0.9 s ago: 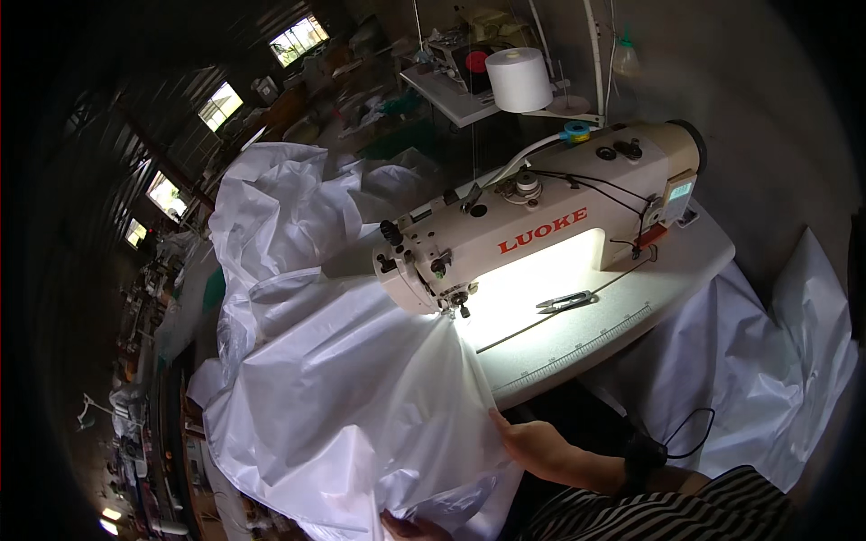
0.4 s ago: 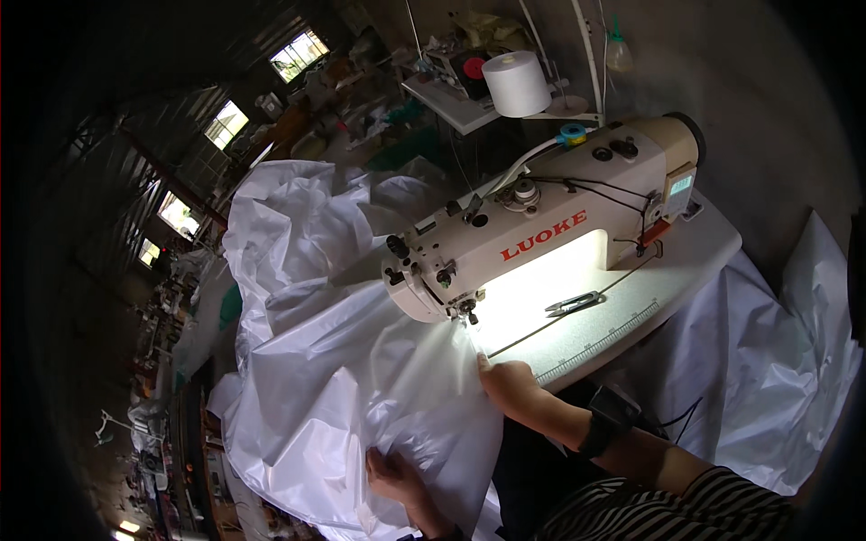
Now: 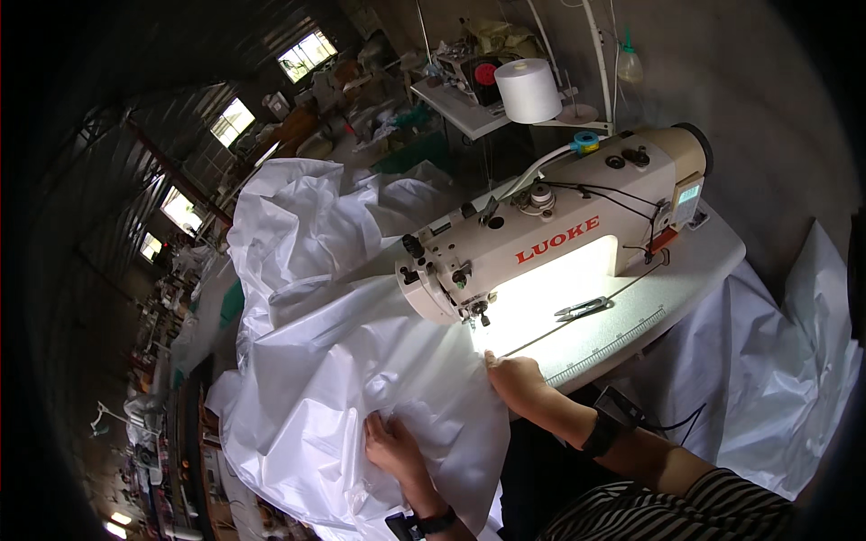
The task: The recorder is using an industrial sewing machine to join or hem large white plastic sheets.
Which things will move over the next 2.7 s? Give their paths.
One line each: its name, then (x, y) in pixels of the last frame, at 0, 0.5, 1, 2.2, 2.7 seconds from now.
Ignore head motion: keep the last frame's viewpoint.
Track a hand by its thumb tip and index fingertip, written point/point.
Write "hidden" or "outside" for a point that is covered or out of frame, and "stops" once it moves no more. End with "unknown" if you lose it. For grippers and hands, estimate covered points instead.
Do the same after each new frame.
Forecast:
left hand: (391, 421)/(381, 418) (383, 393)/(376, 393) (476, 374)/(483, 352) (477, 379)/(488, 359) (469, 380)/(485, 362)
right hand: (503, 372)/(489, 348) (499, 366)/(486, 344) (501, 355)/(495, 345) (493, 307)/(494, 314) (497, 342)/(502, 340)

